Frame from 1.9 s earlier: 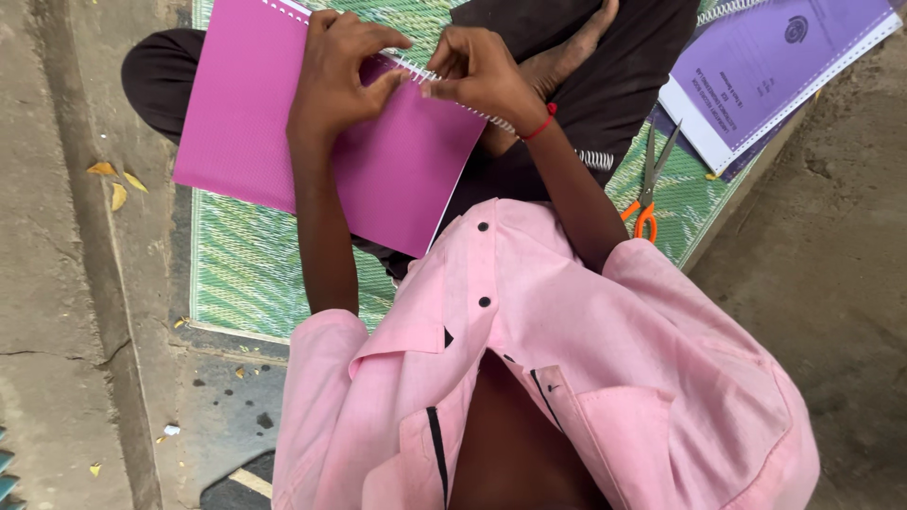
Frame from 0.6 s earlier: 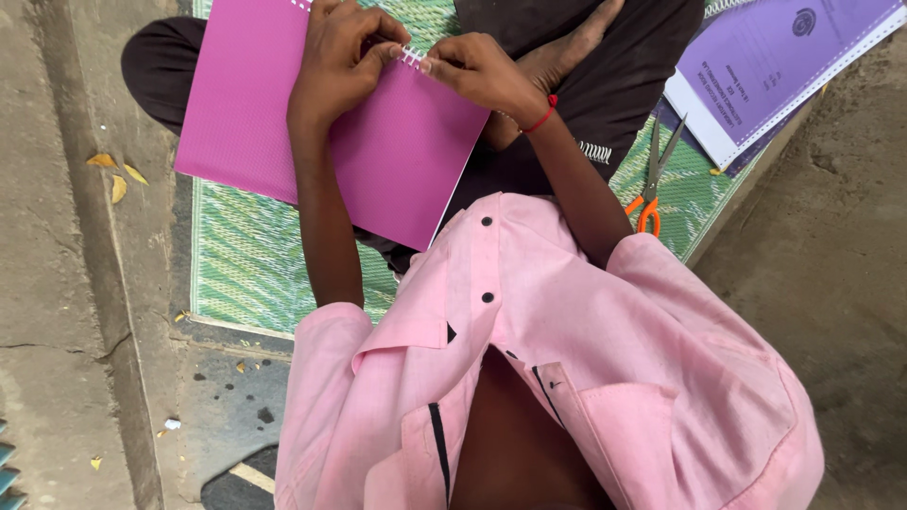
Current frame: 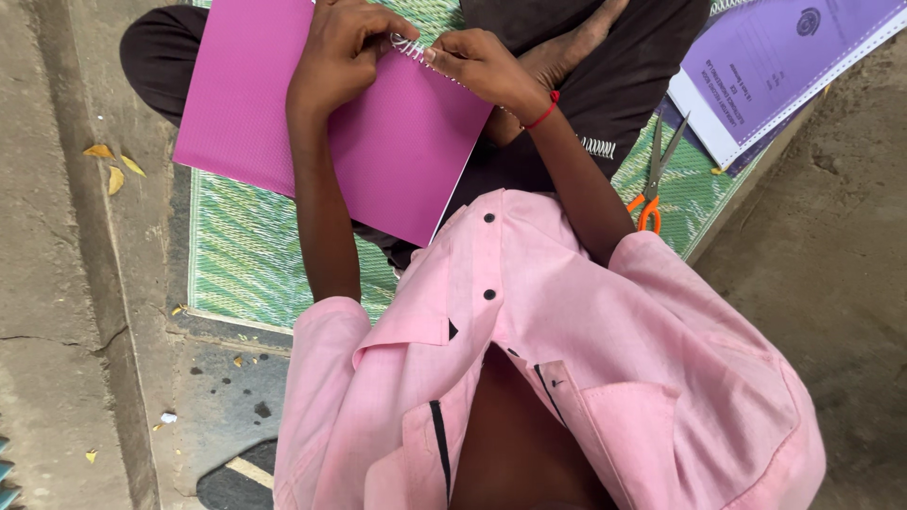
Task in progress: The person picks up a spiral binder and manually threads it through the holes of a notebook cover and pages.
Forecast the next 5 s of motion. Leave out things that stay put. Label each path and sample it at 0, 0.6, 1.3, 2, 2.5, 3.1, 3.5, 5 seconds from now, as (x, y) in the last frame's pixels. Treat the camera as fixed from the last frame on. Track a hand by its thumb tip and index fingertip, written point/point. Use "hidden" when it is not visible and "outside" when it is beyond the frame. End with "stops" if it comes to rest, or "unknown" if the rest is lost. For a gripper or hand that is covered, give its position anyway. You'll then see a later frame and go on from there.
white spiral binding coil: (496, 105) (515, 108) (496, 106) (493, 102) (506, 106) (496, 107) stops
left hand: (386, 40)/(403, 32) (383, 43)/outside (385, 37)/outside (386, 47)/(383, 16) (386, 50)/(380, 11) (382, 42)/(381, 22) (388, 48)/(386, 19) (384, 42)/(392, 6)
right hand: (428, 53)/(445, 73) (405, 61)/(402, 41) (418, 45)/(412, 45) (400, 62)/(397, 39) (422, 60)/(426, 39) (420, 91)/(430, 50) (439, 79)/(424, 59) (400, 60)/(411, 53)

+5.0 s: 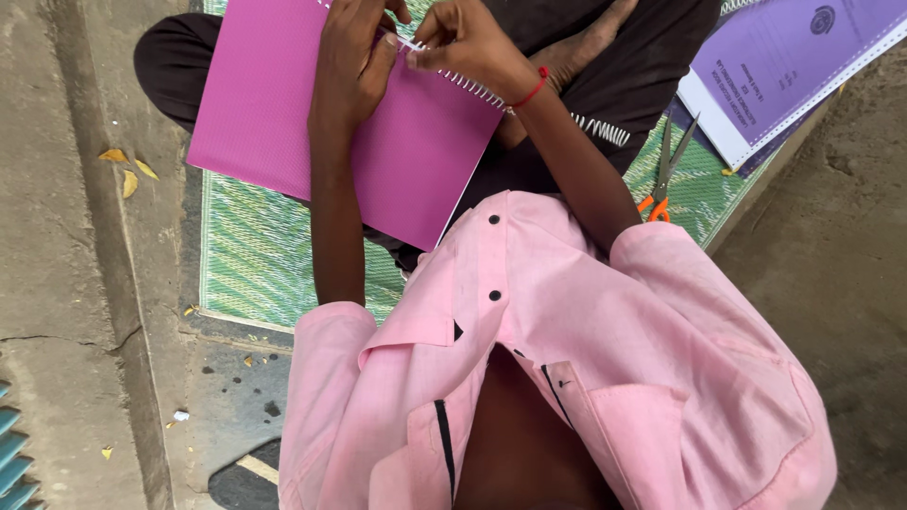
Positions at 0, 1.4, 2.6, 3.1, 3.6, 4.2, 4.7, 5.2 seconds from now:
left hand: (393, 41)/(401, 5) (358, 3)/outside outside outside outside outside stops
right hand: (409, 59)/(420, 52) (406, 41)/(406, 48) (406, 35)/(417, 45) (407, 40)/(410, 31) (407, 43)/(409, 28) (405, 44)/(406, 47) (402, 47)/(406, 50) (413, 59)/(410, 48)

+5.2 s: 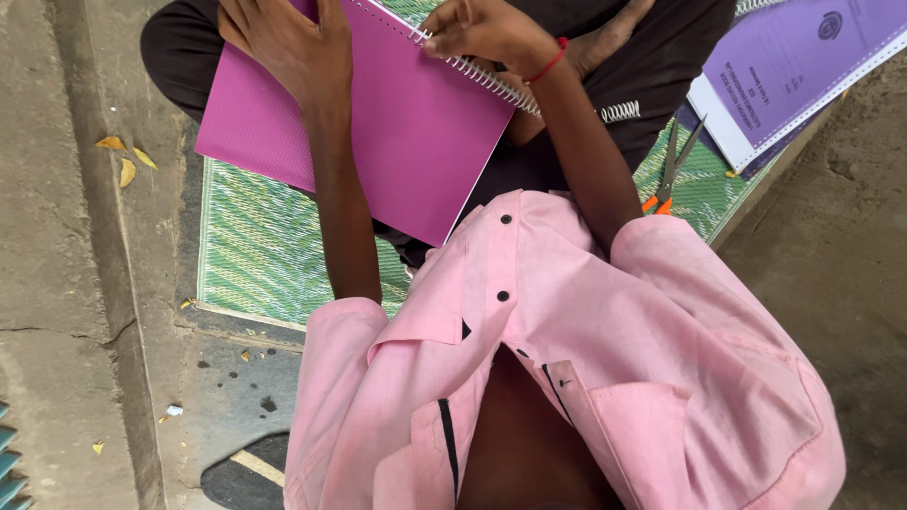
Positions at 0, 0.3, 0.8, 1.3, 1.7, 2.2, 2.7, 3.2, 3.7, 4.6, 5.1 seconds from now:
left hand: outside outside outside outside outside outside outside outside outside outside (280, 3)/outside
right hand: (421, 52)/(418, 40) (427, 55)/(429, 29) (449, 62)/(436, 31) (467, 82)/(454, 46) (467, 89)/(449, 45) (407, 28)/(402, 25) (414, 28)/(433, 36) (418, 38)/(413, 34) (400, 48)/(411, 36) (404, 39)/(409, 46) (411, 37)/(408, 31)

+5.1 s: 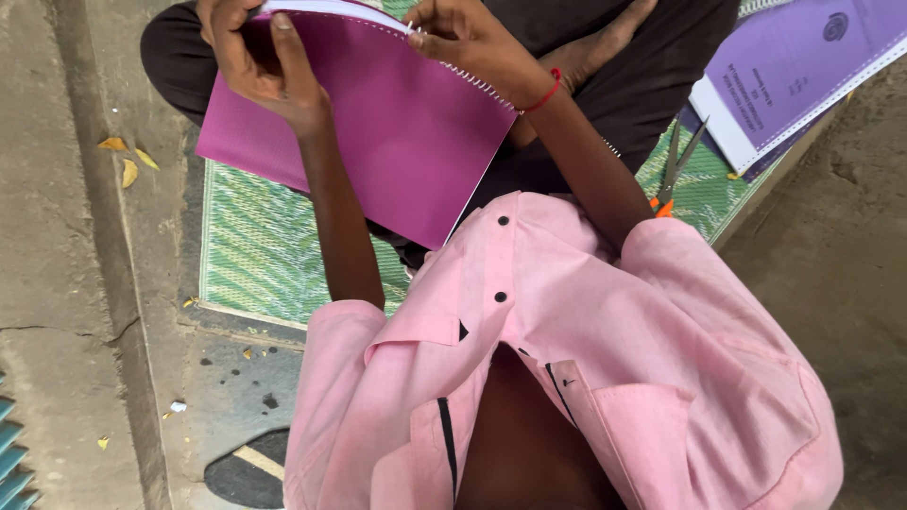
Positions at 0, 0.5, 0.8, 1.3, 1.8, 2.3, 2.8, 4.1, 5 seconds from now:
left hand: (279, 11)/outside (373, 29)/(371, 17) (389, 47)/(384, 40) (382, 51)/(381, 39) (382, 43)/(379, 31) (384, 37)/(383, 28) (392, 36)/(385, 33) (393, 39)/(399, 31) (403, 42)/(399, 33)
right hand: (409, 44)/(406, 37) (409, 49)/(413, 42) (409, 48)/(409, 31) (403, 49)/(410, 36) (404, 40)/(413, 53) (413, 44)/(413, 50) (422, 47)/(427, 49) (448, 94)/(445, 54) (443, 97)/(442, 47)

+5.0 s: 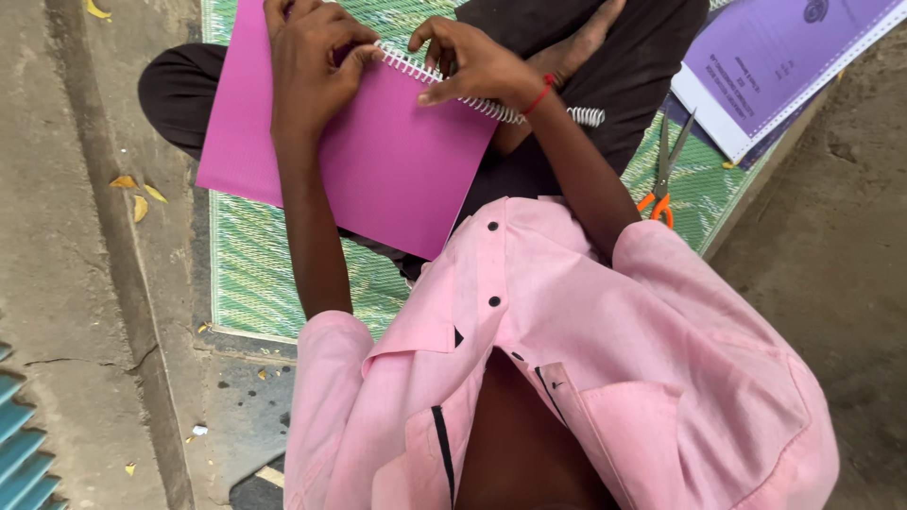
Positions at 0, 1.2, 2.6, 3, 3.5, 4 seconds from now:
left hand: (375, 49)/(370, 41) (368, 40)/(374, 22) (369, 30)/(374, 24) (361, 44)/(376, 22) (366, 43)/(376, 25) (341, 34)/(356, 15)
right hand: (421, 100)/(416, 51) (422, 80)/(423, 43) (425, 64)/(412, 40) (422, 62)/(411, 39) (416, 71)/(414, 46) (377, 40)/(385, 42)

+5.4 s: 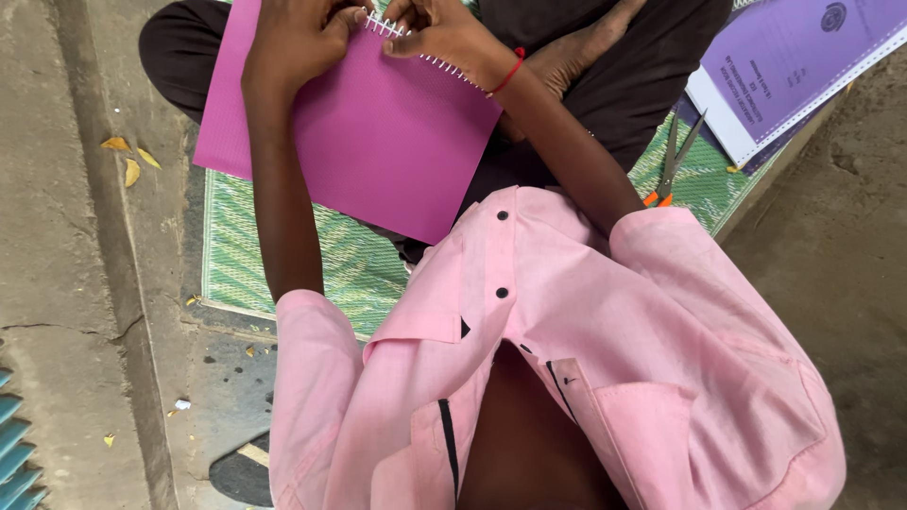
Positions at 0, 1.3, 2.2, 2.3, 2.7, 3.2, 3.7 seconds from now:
white spiral binding coil: (479, 85) (478, 82) (464, 86) (462, 82) (457, 89) (456, 77) (460, 73)
left hand: (352, 13)/(353, 7) (361, 18)/(358, 9) (347, 37)/(340, 3) (337, 19)/outside (328, 23)/(327, 7) (331, 34)/(331, 9) (330, 38)/(344, 10)
right hand: (383, 50)/(386, 31) (411, 45)/(425, 55) (428, 75)/(424, 50) (424, 74)/(419, 52) (430, 70)/(439, 81) (399, 46)/(386, 28) (355, 48)/(364, 26)

